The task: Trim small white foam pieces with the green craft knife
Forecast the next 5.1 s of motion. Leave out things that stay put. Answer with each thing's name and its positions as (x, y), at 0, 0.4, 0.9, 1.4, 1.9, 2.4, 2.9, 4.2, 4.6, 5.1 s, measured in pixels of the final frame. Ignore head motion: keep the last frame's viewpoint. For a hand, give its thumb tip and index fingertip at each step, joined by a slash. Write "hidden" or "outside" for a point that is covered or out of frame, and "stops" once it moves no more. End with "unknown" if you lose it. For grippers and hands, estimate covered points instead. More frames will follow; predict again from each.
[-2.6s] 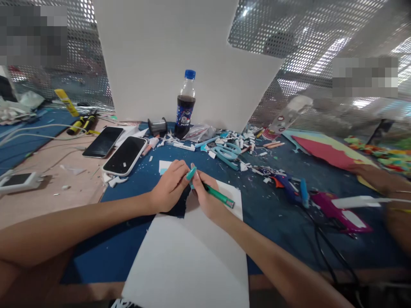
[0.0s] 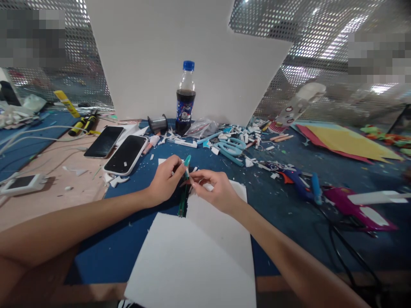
notched white foam sheet: (200, 248) (200, 248) (200, 248) (200, 248) (200, 248) (200, 248) (200, 248) (165, 251) stops
small white and blue foam strip: (187, 173) (187, 173) (188, 174) (189, 176) (188, 177) (192, 173) (191, 171) (195, 166) (215, 167) (213, 170)
white foam model with blue stripes: (162, 163) (162, 163) (162, 163) (162, 163) (162, 163) (162, 163) (162, 163) (162, 163) (175, 165) (171, 166)
left hand: (185, 163)/(180, 172) (185, 162)/(180, 171) (186, 164)/(182, 173) (189, 165)/(187, 176) (192, 167)/(189, 177) (191, 165)/(188, 173) (183, 161)/(186, 173) (192, 161)/(184, 171) (180, 165)/(179, 151) (172, 172)/(177, 150)
right hand: (192, 182)/(186, 179) (193, 183)/(185, 180) (194, 185)/(188, 183) (196, 181)/(192, 180) (209, 161)/(211, 163) (200, 171)/(195, 185) (192, 175)/(194, 192) (195, 168)/(197, 179) (216, 163)/(221, 173) (217, 168)/(219, 171)

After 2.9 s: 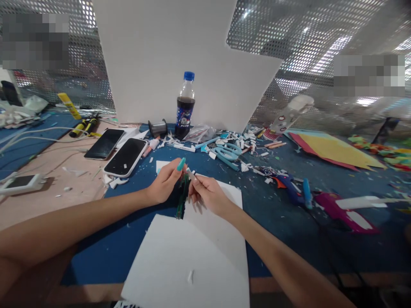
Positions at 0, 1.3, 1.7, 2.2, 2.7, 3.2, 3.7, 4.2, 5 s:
notched white foam sheet: (195, 250) (163, 251) stops
small white and blue foam strip: (189, 174) (193, 169) (212, 171) (210, 174) (210, 174) (209, 174) (207, 160) (191, 162) (196, 166)
white foam model with blue stripes: (163, 167) (163, 167) (175, 167) (171, 168) (175, 164) (174, 162) (180, 165) (181, 169) (183, 170)
left hand: (183, 164)/(185, 176) (190, 164)/(182, 174) (178, 168)/(178, 155) (171, 175)/(176, 153) (173, 170)/(176, 149) (176, 168)/(178, 150) (190, 177)/(185, 151) (190, 183)/(186, 153) (184, 180)/(184, 152)
right hand: (191, 177)/(192, 195) (193, 171)/(195, 182) (213, 167)/(217, 177) (214, 172)/(216, 175) (211, 173)/(217, 175) (209, 175)/(216, 177) (208, 161)/(207, 175) (190, 161)/(193, 175) (199, 159)/(200, 177)

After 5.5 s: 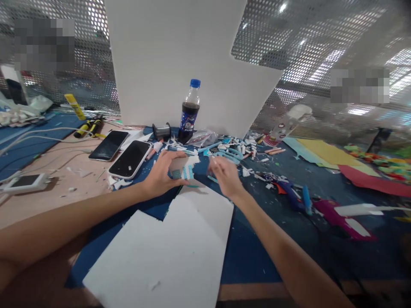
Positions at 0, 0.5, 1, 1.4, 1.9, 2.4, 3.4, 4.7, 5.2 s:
small white and blue foam strip: (210, 157) (192, 178) (195, 177) (201, 170) (191, 179) (193, 179) (190, 170) (183, 151) (183, 151)
white foam model with blue stripes: (184, 169) (187, 174) (189, 176) (176, 160) (172, 162) (169, 165) stops
left hand: (191, 184)/(185, 156) (193, 192)/(190, 159) (188, 195)/(188, 159) (182, 159)/(181, 147) (188, 170)/(184, 168) (193, 180)/(180, 189) (192, 165)/(183, 178) (179, 140)/(177, 148) (178, 142)/(177, 149)
right hand: (212, 161)/(210, 174) (193, 178)/(199, 190) (193, 179)/(203, 192) (200, 174)/(203, 185) (187, 187)/(197, 193) (197, 179)/(200, 182) (197, 171)/(198, 171) (187, 154)/(187, 159) (188, 152)/(193, 149)

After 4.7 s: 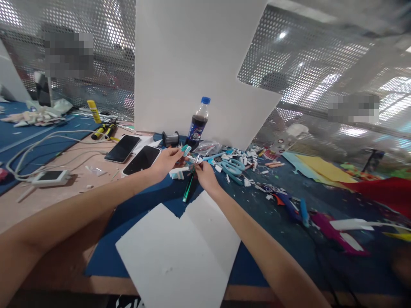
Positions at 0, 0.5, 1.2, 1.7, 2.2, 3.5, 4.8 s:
green craft knife: (188, 187) (188, 187) (227, 195) (219, 189) (217, 189) (211, 182) (212, 184)
small white and blue foam strip: (191, 159) (192, 159) (196, 176) (199, 184) (199, 190) (195, 177) (196, 178)
left hand: (190, 149)/(187, 156) (189, 151)/(186, 157) (197, 170)/(192, 177) (200, 187)/(198, 172) (202, 195)/(203, 179) (197, 186)/(198, 169) (197, 185)/(200, 171)
right hand: (194, 162)/(193, 166) (196, 160)/(200, 157) (218, 166)/(214, 174) (205, 179)/(206, 187) (203, 185)/(201, 187) (211, 188)/(205, 187) (211, 190)/(203, 187)

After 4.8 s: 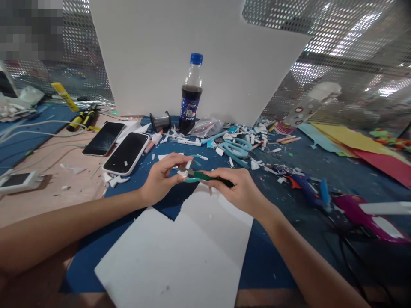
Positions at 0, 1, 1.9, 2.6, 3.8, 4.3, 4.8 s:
right hand: (208, 181)/(199, 177) (200, 182)/(194, 181) (200, 180)/(198, 182) (200, 182)/(198, 182) (203, 183)/(201, 183) stops

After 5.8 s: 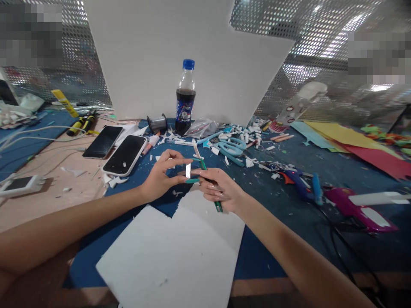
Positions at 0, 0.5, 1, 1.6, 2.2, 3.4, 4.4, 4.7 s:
green craft knife: (207, 175) (205, 178) (204, 181) (204, 179) (203, 178) (239, 181) (212, 172) (207, 186)
small white and blue foam strip: (188, 171) (192, 176) (191, 176) (191, 179) (188, 179) (176, 157) (184, 165) (185, 168)
left hand: (189, 178)/(192, 161) (191, 187)/(188, 161) (189, 181)/(184, 184) (170, 160)/(171, 168) (193, 189)/(196, 169) (164, 152)/(181, 153) (188, 175)/(190, 160) (188, 177)/(186, 168)
right hand: (197, 171)/(193, 176) (191, 169)/(187, 176) (190, 172)/(197, 182) (190, 171)/(189, 182) (187, 172)/(191, 178) (218, 184)/(221, 210) (207, 163)/(211, 178) (199, 173)/(206, 191)

